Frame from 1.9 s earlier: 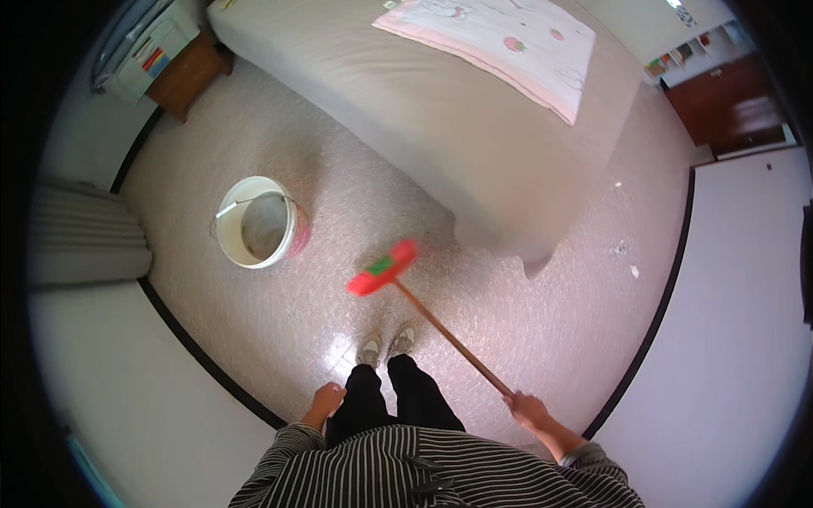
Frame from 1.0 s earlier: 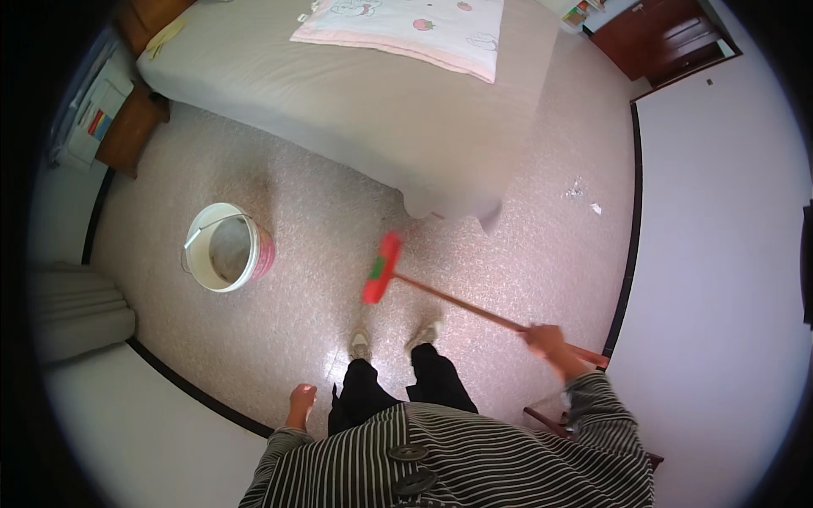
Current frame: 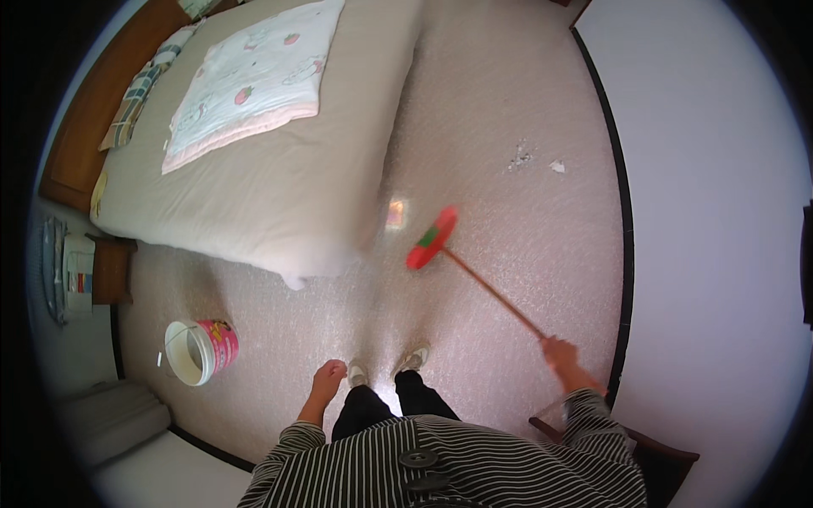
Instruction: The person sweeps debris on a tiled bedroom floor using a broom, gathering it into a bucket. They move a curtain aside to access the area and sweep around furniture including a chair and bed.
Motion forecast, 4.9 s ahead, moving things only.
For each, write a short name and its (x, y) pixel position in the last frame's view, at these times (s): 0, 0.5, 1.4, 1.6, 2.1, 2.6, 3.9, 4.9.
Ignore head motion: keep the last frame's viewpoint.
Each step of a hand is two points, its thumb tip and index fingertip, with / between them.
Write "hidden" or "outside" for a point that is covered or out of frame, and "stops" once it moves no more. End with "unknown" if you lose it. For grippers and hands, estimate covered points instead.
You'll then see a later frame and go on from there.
red broom with green patch: (440, 245) (451, 230) (534, 168) (542, 231) (582, 206) (627, 255) (695, 234) (692, 251)
left hand: (342, 370)/(343, 370) (319, 351)/(315, 353) (337, 258)/(335, 261) (350, 255)/(346, 260) (446, 228)/(442, 233) (557, 205)/(553, 201) (711, 236)/(712, 231) (700, 225)/(700, 223)
right hand: (541, 338)/(550, 341) (545, 305)/(553, 313) (530, 276)/(528, 291) (528, 355)/(526, 368) (578, 302)/(574, 310) (589, 331)/(584, 337) (665, 230)/(665, 232) (659, 239)/(659, 241)

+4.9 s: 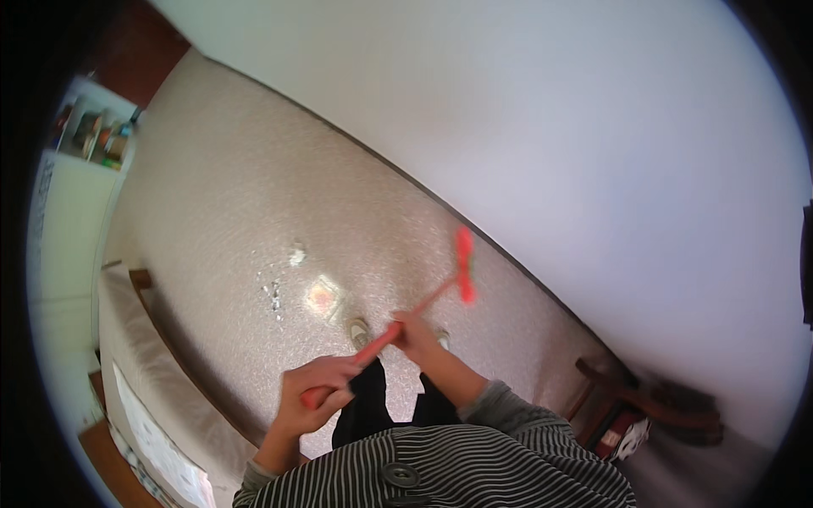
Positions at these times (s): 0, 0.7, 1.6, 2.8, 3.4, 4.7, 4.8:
red broom with green patch: (461, 272) (296, 207) (301, 184) (208, 380) (188, 258) (172, 303) (190, 340)
left hand: (352, 389)/(346, 385) (218, 319)/(211, 315) (231, 212)/(231, 213) (234, 331)/(230, 338) (212, 183)/(218, 190) (176, 223)/(176, 225) (184, 252)/(184, 254)
right hand: (397, 313)/(399, 317) (303, 268)/(303, 272) (325, 220)/(325, 220) (178, 353)/(173, 352) (141, 190)/(135, 189) (94, 259)/(93, 254) (96, 271)/(94, 264)

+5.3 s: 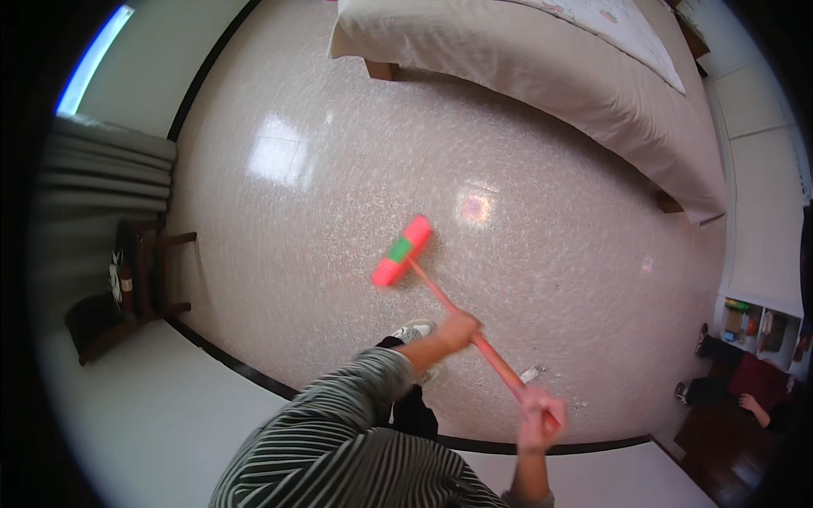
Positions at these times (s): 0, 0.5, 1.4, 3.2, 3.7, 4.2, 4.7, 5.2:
red broom with green patch: (408, 258) (402, 273) (499, 194) (158, 102) (201, 108) (193, 107) (328, 170) (285, 117)
left hand: (474, 336)/(472, 333) (506, 339)/(504, 336) (578, 269)/(575, 266) (165, 186)/(168, 192) (159, 190)/(163, 192) (154, 225)/(155, 226) (197, 241)/(198, 239) (218, 224)/(218, 224)
right hand: (530, 404)/(533, 406) (615, 432)/(610, 430) (682, 273)/(689, 261) (191, 93)/(200, 94) (204, 83)/(211, 82) (216, 134)/(232, 142) (360, 345)/(381, 365) (347, 237)/(360, 251)

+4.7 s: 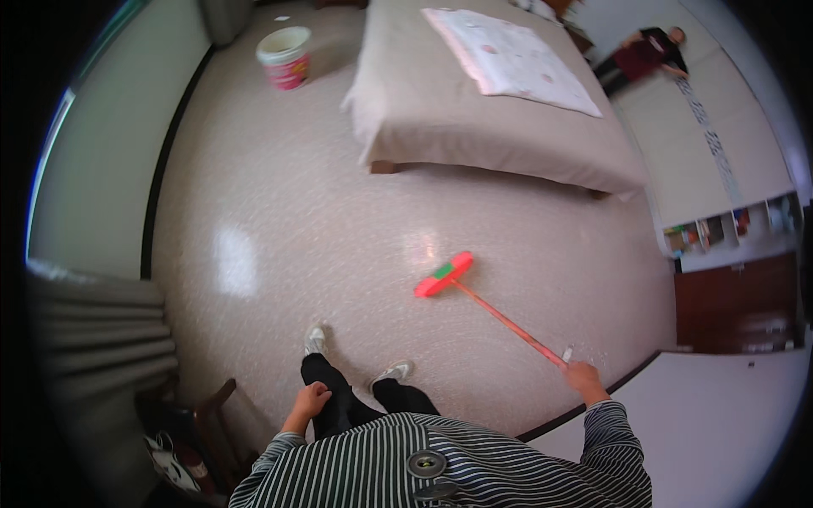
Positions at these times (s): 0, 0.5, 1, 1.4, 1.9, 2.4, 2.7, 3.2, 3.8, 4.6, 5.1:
red broom with green patch: (451, 279) (393, 243) (552, 270) (553, 230) (604, 303) (548, 297) (586, 331) (586, 307) (597, 292) (495, 170) (518, 183)
left hand: (330, 391)/(325, 389) (359, 365)/(352, 365) (443, 313)/(439, 317) (485, 358)/(478, 362) (552, 336)/(547, 336) (468, 384)/(464, 388) (514, 407)/(509, 411) (596, 395)/(586, 396) (602, 377)/(591, 379) (546, 314)/(541, 305) (551, 291)/(548, 285)
right hand: (565, 366)/(572, 370) (496, 321)/(500, 326) (629, 359)/(632, 365) (599, 314)/(598, 321) (655, 378)/(657, 384) (607, 359)/(606, 363) (646, 388)/(648, 391) (628, 366)/(626, 369) (642, 375)/(642, 377) (545, 244)/(546, 250) (523, 197)/(520, 202)

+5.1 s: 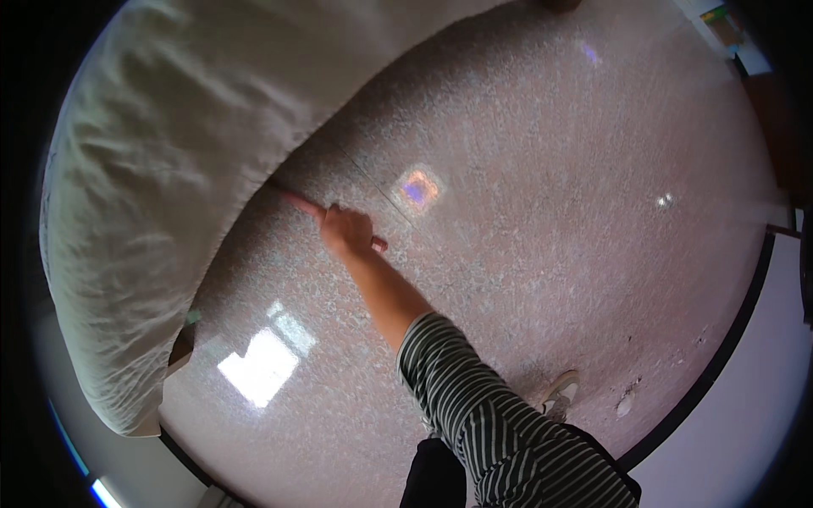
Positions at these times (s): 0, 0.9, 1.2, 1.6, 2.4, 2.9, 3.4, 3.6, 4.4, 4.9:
red broom with green patch: (290, 197) (645, 225) (629, 250) (703, 327) (751, 316) (614, 485) (644, 455) (712, 448) (602, 431) (730, 423)
crumpled white tissue: (625, 404) (625, 404) (625, 404) (625, 404) (625, 404) (625, 404) (644, 398) (700, 346) (733, 317) (733, 317)
pile of small debris scraps: (680, 349) (680, 349) (680, 349) (680, 349) (680, 349) (680, 349) (680, 349) (704, 344) (715, 348) (715, 348)
left hand: outside outside outside outside outside outside outside outside outside (174, 294)/(172, 291)
right hand: (325, 212)/(340, 217) (708, 477)/(710, 479) (719, 470)/(720, 461) (713, 504)/(713, 502) (694, 507)/outside outside outside outside outside outside

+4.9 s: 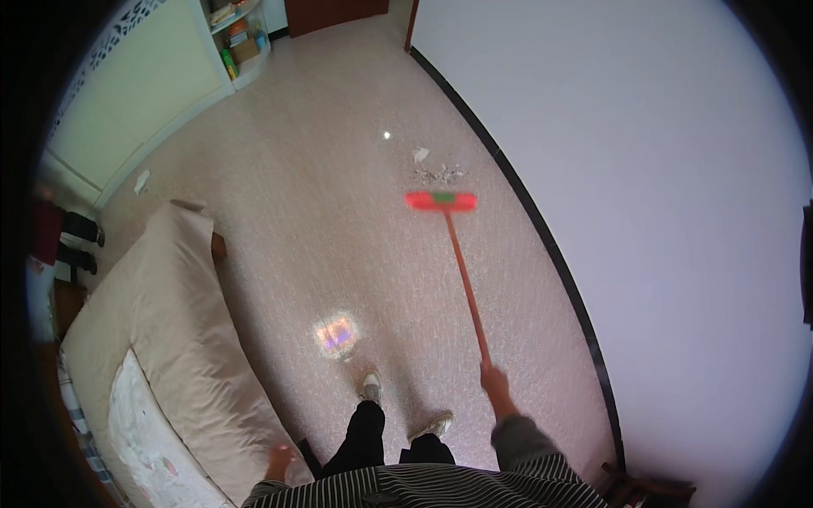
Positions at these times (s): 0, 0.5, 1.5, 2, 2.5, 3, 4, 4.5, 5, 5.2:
red broom with green patch: (445, 204) (395, 252) (496, 224) (470, 182) (441, 124) (447, 129) (452, 111) (422, 88) (399, 276) (405, 279)
crumpled white tissue: (420, 155) (420, 155) (420, 155) (420, 155) (416, 132) (390, 97) stops
left hand: (287, 455)/(287, 457) (298, 435)/(298, 436) (370, 353)/(366, 356) (406, 330)/(402, 333) (390, 277)/(387, 278) (360, 245)/(358, 250) (454, 198)/(453, 206) (464, 248)/(462, 254) (544, 352)/(543, 356) (542, 311)/(543, 311)
right hand: (473, 367)/(479, 370) (442, 405)/(450, 412) (551, 346)/(554, 359) (554, 305)/(557, 310) (507, 213)/(513, 224) (543, 225)/(554, 236) (554, 188)/(558, 193) (532, 144)/(534, 145) (468, 159)/(467, 156) (443, 166)/(440, 160)

